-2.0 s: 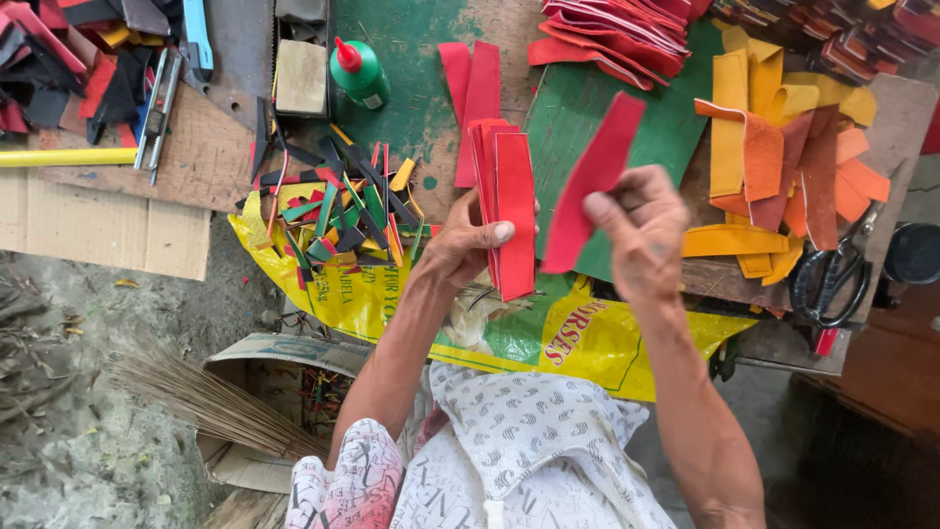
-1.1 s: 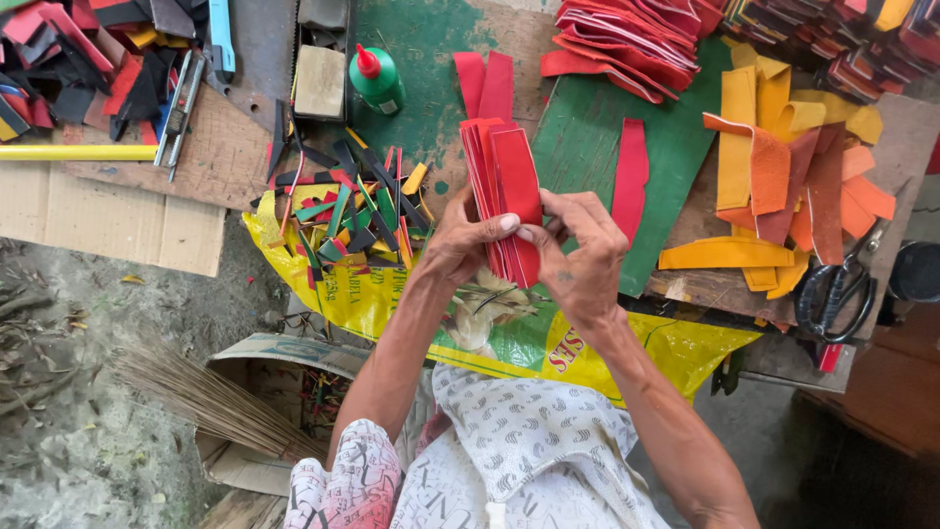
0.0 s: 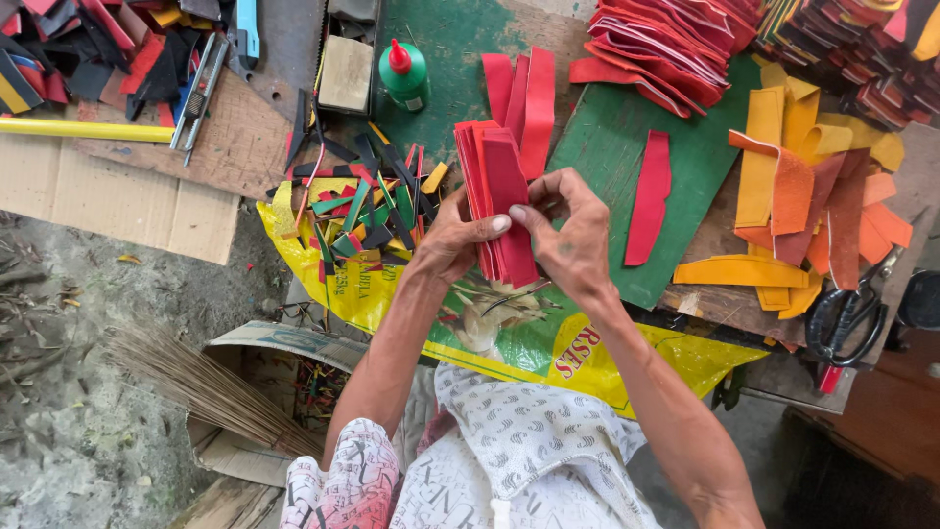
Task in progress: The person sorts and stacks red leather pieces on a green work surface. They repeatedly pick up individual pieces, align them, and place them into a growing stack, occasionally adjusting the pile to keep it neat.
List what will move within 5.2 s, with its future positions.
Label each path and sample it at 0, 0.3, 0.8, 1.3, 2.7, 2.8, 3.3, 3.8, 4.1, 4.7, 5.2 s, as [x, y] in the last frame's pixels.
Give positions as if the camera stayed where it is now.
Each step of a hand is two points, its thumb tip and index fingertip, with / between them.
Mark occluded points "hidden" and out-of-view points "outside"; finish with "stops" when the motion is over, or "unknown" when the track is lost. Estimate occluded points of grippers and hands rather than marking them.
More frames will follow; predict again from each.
stack of red leather strips: [491, 198] [468, 203] [493, 199] [499, 193] [532, 206] [536, 204] [535, 206] [527, 201] [496, 182] [494, 189] [525, 191]
long crimson leather strip: [508, 206] [559, 123] [563, 96] stops
dark red leather strip: hidden [482, 209] [507, 205] [562, 193] [658, 171] [658, 171] hidden hidden hidden hidden hidden
orange-red leather strip: hidden hidden hidden [517, 182] [592, 196] [627, 190] [646, 185] [646, 185] [646, 185] [646, 185] hidden
crimson leather strip: hidden hidden hidden hidden hidden hidden [557, 207] [568, 212] [562, 220] [602, 231] [670, 181]
left hand: [499, 222]/[505, 179] [474, 226]/[484, 185] [494, 212]/[505, 177] [511, 212]/[513, 175] [538, 231]/[564, 182] [540, 232]/[561, 179] [535, 225]/[555, 191] [543, 219]/[541, 187] [533, 200]/[520, 169] [535, 210]/[508, 169] [523, 201]/[538, 180]
right hand: [518, 208]/[532, 198] [567, 121]/[583, 106] [520, 225]/[533, 200] [568, 215]/[572, 193] [603, 233]/[603, 210] [629, 223]/[632, 203] [643, 229]/[656, 204] [560, 259]/[566, 224] [583, 275]/[589, 231] [616, 272]/[612, 240] [649, 253]/[655, 208]

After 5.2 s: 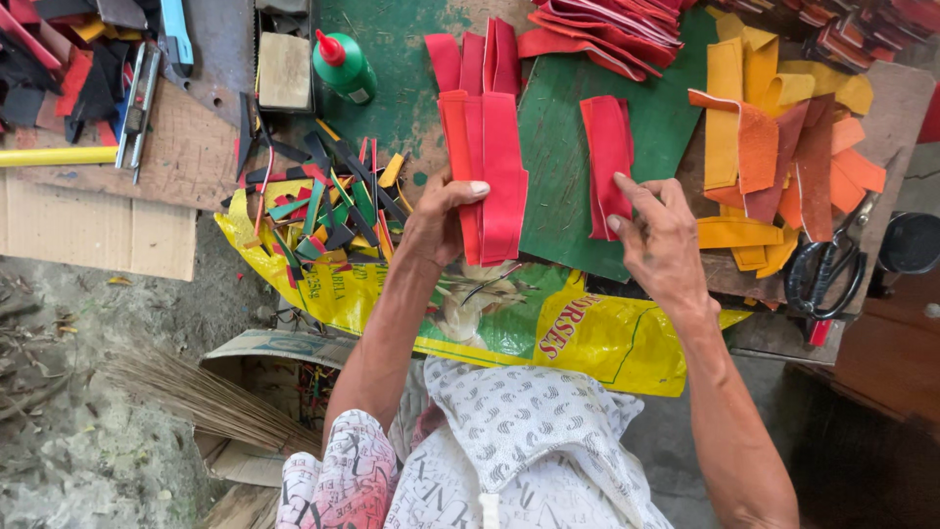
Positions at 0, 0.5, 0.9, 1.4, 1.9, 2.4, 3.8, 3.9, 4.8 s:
stack of red leather strips: [479, 176] [485, 175] [482, 177] [486, 181] [440, 189] [425, 191] [484, 185] [486, 184] [429, 182]
pinkish red leather strip: [502, 176] [520, 175] [555, 185] [597, 153] [597, 153] [597, 153] hidden hidden hidden
pinkish red leather strip: hidden hidden [506, 187] [511, 189] [530, 145] [510, 137] [462, 67] stops
orange-red leather strip: hidden hidden hidden hidden [434, 194] [427, 191] [578, 160] [578, 160] hidden
coral red leather strip: hidden hidden hidden hidden hidden hidden [509, 181] [511, 180] [594, 142]
left hand: [475, 188]/[493, 162] [501, 194]/[502, 161] [492, 196]/[502, 163] [498, 197]/[500, 170] [446, 218]/[459, 170] [442, 211]/[437, 174] [497, 213]/[500, 180] [500, 212]/[501, 178] [438, 196]/[451, 169]
right hand: [616, 225]/[616, 179] [538, 227]/[547, 186] [571, 221]/[578, 193] [620, 201]/[633, 172] [537, 194]/[540, 158] [519, 193]/[524, 138] [584, 193]/[590, 171] [537, 206]/[541, 183] [505, 157]/[507, 151]

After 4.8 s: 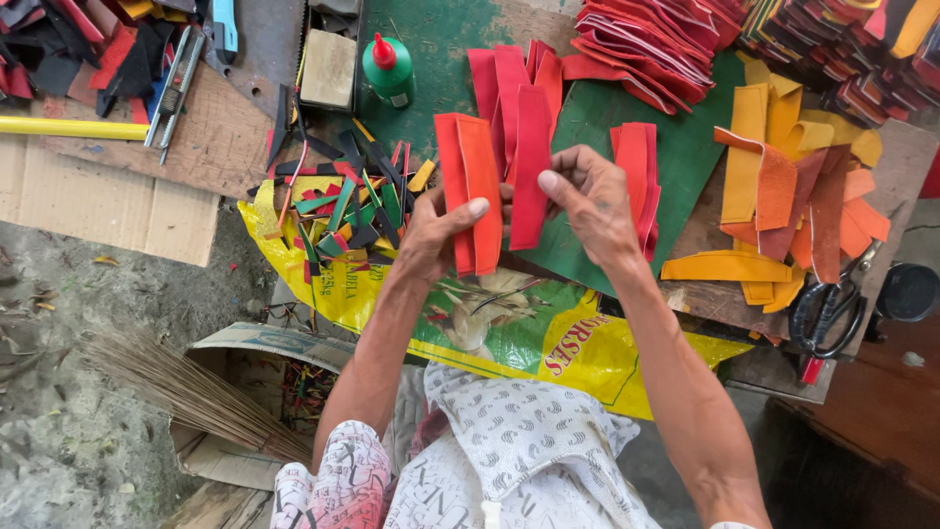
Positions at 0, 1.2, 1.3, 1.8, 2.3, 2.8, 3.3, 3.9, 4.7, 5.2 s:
stack of red leather strips: [468, 191] [465, 187] [455, 186] [488, 188] [490, 192] [492, 190] [510, 206] [530, 211] [531, 208] [483, 185]
dark red leather strip: [530, 168] [534, 80] [534, 80] hidden hidden hidden hidden hidden hidden hidden
orange leather strip: [480, 194] [529, 182] [540, 170] [556, 124] stops
red leather strip: hidden hidden hidden [503, 190] [551, 177] [559, 113] stops
red leather strip: hidden hidden hidden hidden [507, 187] [520, 185] [619, 187] [622, 193] hidden hidden
coral red leather strip: hidden hidden hidden hidden hidden hidden [538, 220] [578, 236] [653, 208] [653, 208]
left hand: [479, 206]/[489, 181] [493, 200]/[486, 172] [483, 195]/[478, 171] [493, 193]/[506, 179] [507, 198]/[509, 180] [510, 201]/[509, 175] [495, 195]/[524, 181] [533, 216]/[540, 186] [540, 219]/[545, 191] [513, 192]/[504, 172]
right hand: [544, 175]/[545, 170] [538, 191]/[537, 179] [544, 176]/[542, 160] [558, 201]/[552, 184] [554, 188]/[558, 176] [550, 194]/[536, 186] [628, 194]/[639, 178] [617, 209]/[681, 160] [629, 214]/[646, 197] [597, 247]/[591, 215]

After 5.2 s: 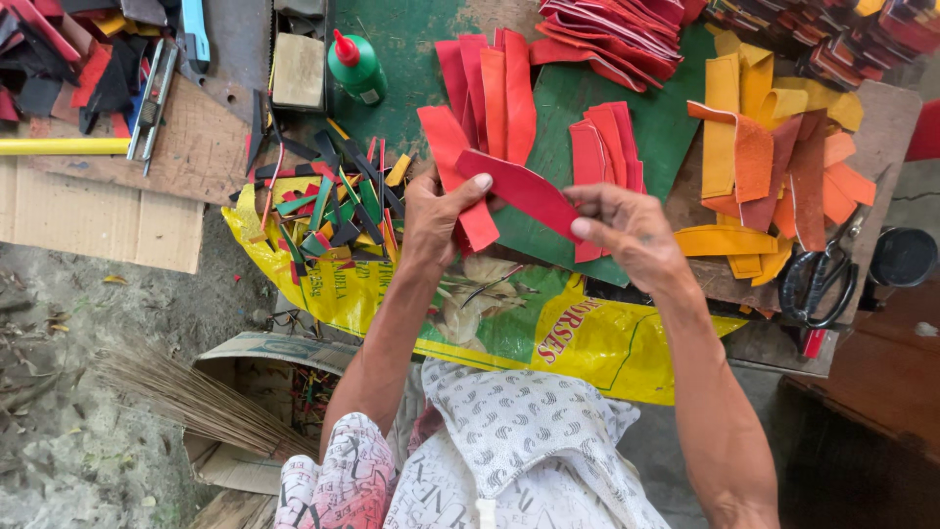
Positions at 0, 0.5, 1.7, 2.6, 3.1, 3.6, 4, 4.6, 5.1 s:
stack of red leather strips: [455, 173] [461, 185] [450, 167] [430, 158] hidden hidden hidden hidden hidden
tapered crimson leather strip: [521, 191] [534, 201] [578, 180] [578, 180] [578, 180] [578, 180] [578, 180] [578, 180] hidden
coral red leather strip: hidden hidden [510, 154] [473, 82] [473, 82] hidden hidden hidden hidden
long red leather strip: hidden hidden [452, 169] [452, 168] [515, 75] [493, 95] [493, 95] hidden hidden
coral red leather strip: hidden hidden hidden [410, 135] [436, 177] [479, 196] [535, 228] hidden hidden
left hand: [485, 178]/[477, 160] [476, 184]/[481, 170] [485, 185]/[472, 150] [440, 172]/[441, 148] [407, 175]/[447, 146] [469, 188]/[471, 169] [488, 208]/[498, 199] [516, 103]/[490, 53] [567, 217]/[569, 180]
right hand: [574, 228]/[566, 196] [591, 231]/[579, 219] [495, 215]/[507, 192] [485, 138]/[488, 124] [534, 58]/[531, 29] [528, 233]/[529, 201] [598, 235]/[615, 203] [646, 195]/[675, 170] [579, 191]/[618, 160]

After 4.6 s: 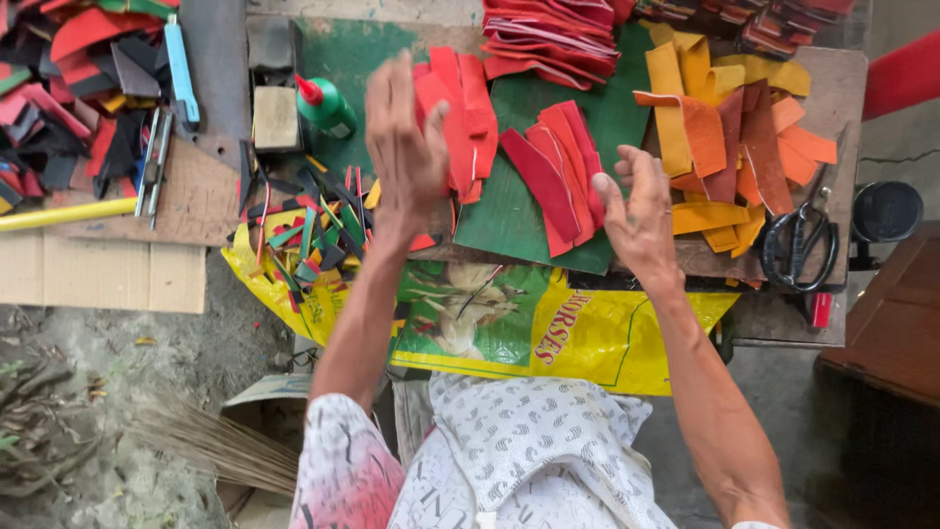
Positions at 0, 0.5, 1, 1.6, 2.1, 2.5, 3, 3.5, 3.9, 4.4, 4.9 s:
small bundle of red leather strips: [558, 173] [538, 158] [544, 152] [593, 159] outside outside outside hidden hidden hidden hidden
loose pile of red leather strips: [458, 121] [458, 121] [458, 121] [458, 121] [458, 121] [458, 121] [421, 99] [414, 100] [409, 98] [408, 80] [406, 84]
thick stack of red leather strips: hidden hidden hidden hidden hidden hidden [517, 51] [517, 51] [517, 51] [524, 39] [544, 131]
left hand: [452, 109]/[417, 67] [525, 210]/[521, 174] [530, 205]/[527, 165] [582, 167]/[600, 137] outside outside [473, 154]/[482, 105] [446, 159]/[454, 108] [444, 163]/[453, 112] [437, 130]/[449, 80] [523, 163]/[487, 112]
right hand: [597, 177]/[622, 150] [537, 184]/[568, 149] [569, 194]/[576, 131] [604, 181]/[632, 130] [603, 103]/[632, 47] [537, 92]/[557, 15] [517, 83]/[527, 1] [531, 76]/[538, 0] [534, 76]/[545, 4] [528, 80]/[540, 28] [576, 121]/[549, 128]

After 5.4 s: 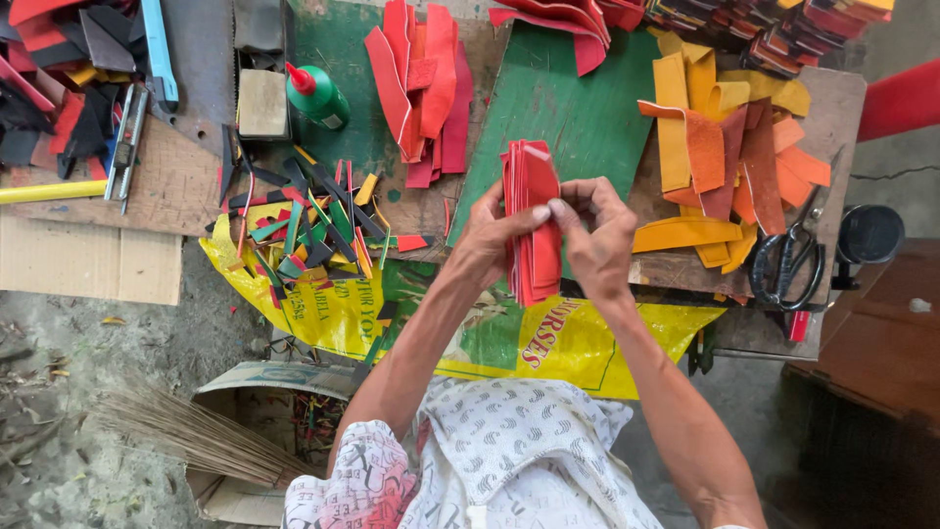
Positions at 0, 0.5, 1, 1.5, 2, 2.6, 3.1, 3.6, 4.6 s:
thick stack of red leather strips: [532, 220] [484, 225] [470, 220] [464, 225] [473, 226] [495, 220] [485, 229] [491, 228] [528, 223]
bent red leather strip: hidden [535, 127] [437, 71] [437, 71] hidden hidden hidden hidden hidden
red leather strip: hidden hidden [484, 215] [499, 181] [459, 86] [459, 86] [459, 86] hidden hidden
orange-red leather strip: hidden hidden hidden hidden [492, 225] [534, 208] [560, 124] [457, 95] [457, 95]
curved red leather strip: hidden hidden hidden hidden hidden hidden [514, 223] [528, 221] [599, 175]
left hand: [537, 211]/[537, 181] [486, 216]/[491, 188] [466, 223]/[469, 179] [468, 223]/[467, 184] [477, 223]/[473, 189] [507, 220]/[502, 185] [502, 232]/[488, 191] [517, 234]/[497, 193] [532, 226]/[538, 193]
right hand: [556, 203]/[563, 191] [541, 142]/[548, 112] [497, 87]/[486, 66] [505, 198]/[516, 180] [521, 178]/[523, 170] [540, 244]/[544, 201] [569, 144]/[578, 108] [534, 200]/[544, 171] [608, 187]/[609, 132]

